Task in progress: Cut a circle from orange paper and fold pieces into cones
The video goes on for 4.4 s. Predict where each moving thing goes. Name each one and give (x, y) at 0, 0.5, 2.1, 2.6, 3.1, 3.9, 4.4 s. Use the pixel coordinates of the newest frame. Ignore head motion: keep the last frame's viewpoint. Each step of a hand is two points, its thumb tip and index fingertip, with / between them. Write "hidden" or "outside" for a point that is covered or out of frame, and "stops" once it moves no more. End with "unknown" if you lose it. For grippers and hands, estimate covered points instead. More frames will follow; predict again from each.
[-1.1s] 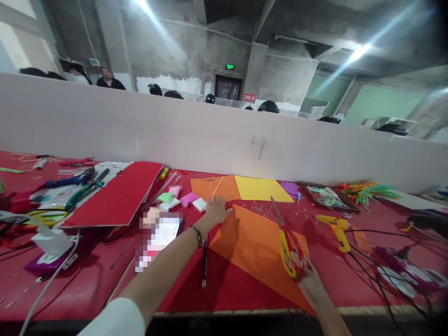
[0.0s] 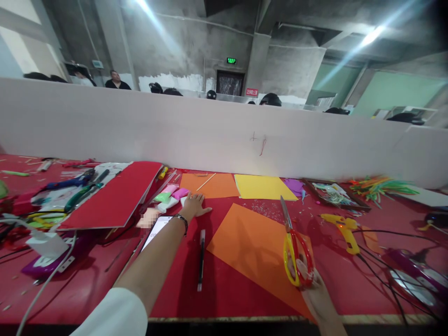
thin pale stick: (206, 182) (206, 182) (203, 177) (217, 179) (231, 180) (233, 184) (234, 185)
left hand: (205, 206)/(205, 200) (204, 203)/(200, 197) (195, 188)/(192, 184) unknown

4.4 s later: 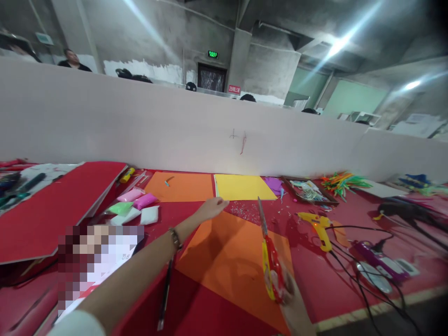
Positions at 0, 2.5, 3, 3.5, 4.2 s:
red and yellow scissors: (269, 249) hidden hidden (161, 225) (189, 197)
yellow paper sheet: (244, 188) (251, 176) (249, 183) stops
pink paper sheet: hidden (236, 180) (231, 189) hidden hidden
right hand: (275, 276)/(268, 261) (241, 178)/(245, 184) (234, 187)/(236, 189) (222, 194)/(230, 191) (228, 192)/(231, 192)

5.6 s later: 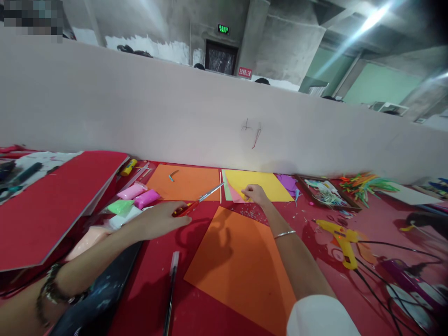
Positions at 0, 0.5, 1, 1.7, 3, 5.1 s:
red and yellow scissors: (194, 203) hidden hidden (173, 230) (173, 230) (189, 223)
golden yellow paper sheet: hidden (235, 193) (240, 190) (239, 192) (237, 181) hidden
right hand: (242, 191)/(244, 196) (242, 192)/(242, 197) (250, 185)/(248, 187) (249, 187)/(246, 189) (241, 176)/(241, 177) (203, 204)/(199, 206)

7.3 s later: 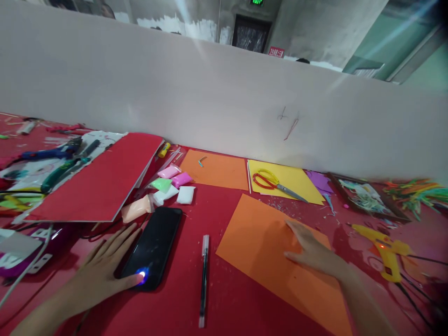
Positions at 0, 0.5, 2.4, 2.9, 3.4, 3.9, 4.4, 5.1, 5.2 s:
orange paper sheet: (279, 254) (279, 255) (265, 265) (265, 265) (265, 265) (265, 265) (265, 265) (260, 253) (261, 251)
black pen: (204, 280) (204, 280) (289, 283) (305, 315) (394, 279) (297, 277) (282, 271) (287, 248) (283, 253)
clear pen cap: (202, 319) (202, 319) (307, 330) (248, 320) (230, 312) (261, 289) (259, 293) (300, 278) (291, 286)
right hand: (286, 249)/(285, 221) (280, 257)/(280, 226) (278, 281)/(272, 268) (267, 300)/(259, 307) (382, 270)/(359, 253) (283, 251)/(284, 261) (257, 260)/(263, 266) (273, 248)/(267, 237) (270, 258)/(267, 241)

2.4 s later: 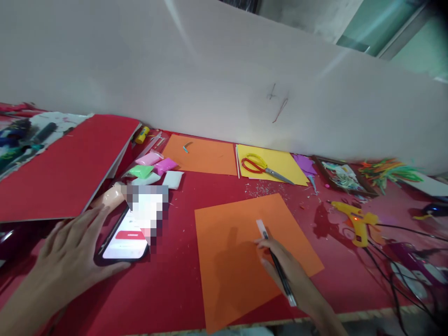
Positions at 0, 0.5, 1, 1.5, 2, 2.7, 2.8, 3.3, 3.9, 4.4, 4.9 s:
orange paper sheet: (249, 250) (249, 250) (249, 250) (249, 250) (249, 250) (249, 236) (250, 234) (249, 232) (249, 231) (249, 228) (249, 225)
black pen: (276, 262) (291, 295) (376, 252) (282, 258) (268, 254) (274, 230) (270, 235) (296, 233) (308, 228) (269, 210) (263, 227)
clear pen cap: (290, 297) (237, 298) (220, 293) (249, 268) (248, 272) (286, 254) (277, 261) (286, 256) (313, 254) (277, 231) (273, 251)
left hand: (126, 252)/(102, 207) (255, 307)/(242, 304) (243, 297)/(237, 301) (266, 275)/(260, 289) (256, 271)/(257, 296) (218, 276)/(232, 239) (215, 259)/(229, 228) unknown
right hand: (265, 260)/(260, 248) (254, 283)/(246, 290) (363, 243)/(342, 229) (271, 233)/(272, 242) (245, 244)/(251, 249) (261, 230)/(256, 220) (258, 240)/(255, 224) (285, 231)/(286, 222) (291, 217)/(288, 208) (256, 202)/(250, 196) (251, 238)/(246, 218)

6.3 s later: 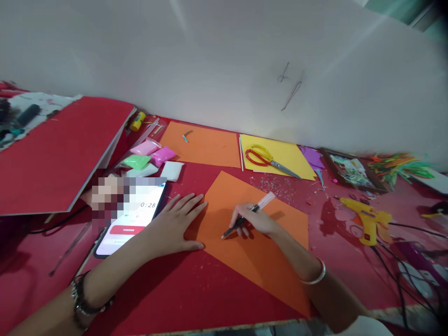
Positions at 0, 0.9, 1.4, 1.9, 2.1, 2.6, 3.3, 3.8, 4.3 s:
orange paper sheet: (255, 233) (254, 233) (254, 233) (248, 249) (243, 249) stops
black pen: (246, 217) (246, 218) (252, 209) (242, 246) (245, 231) (234, 227) (237, 227) (237, 241) (236, 235)
clear pen cap: (266, 200) (268, 206) (278, 207) (272, 248) (272, 222) (257, 219) (260, 228) (257, 228) (258, 226)
right hand: (234, 206)/(230, 228) (224, 220)/(233, 229) (231, 203)/(228, 211) (218, 242)/(218, 240) (219, 231)/(221, 237) (211, 227)/(218, 234) (215, 217)/(219, 228) (213, 245)/(221, 254) (211, 236)/(219, 245)

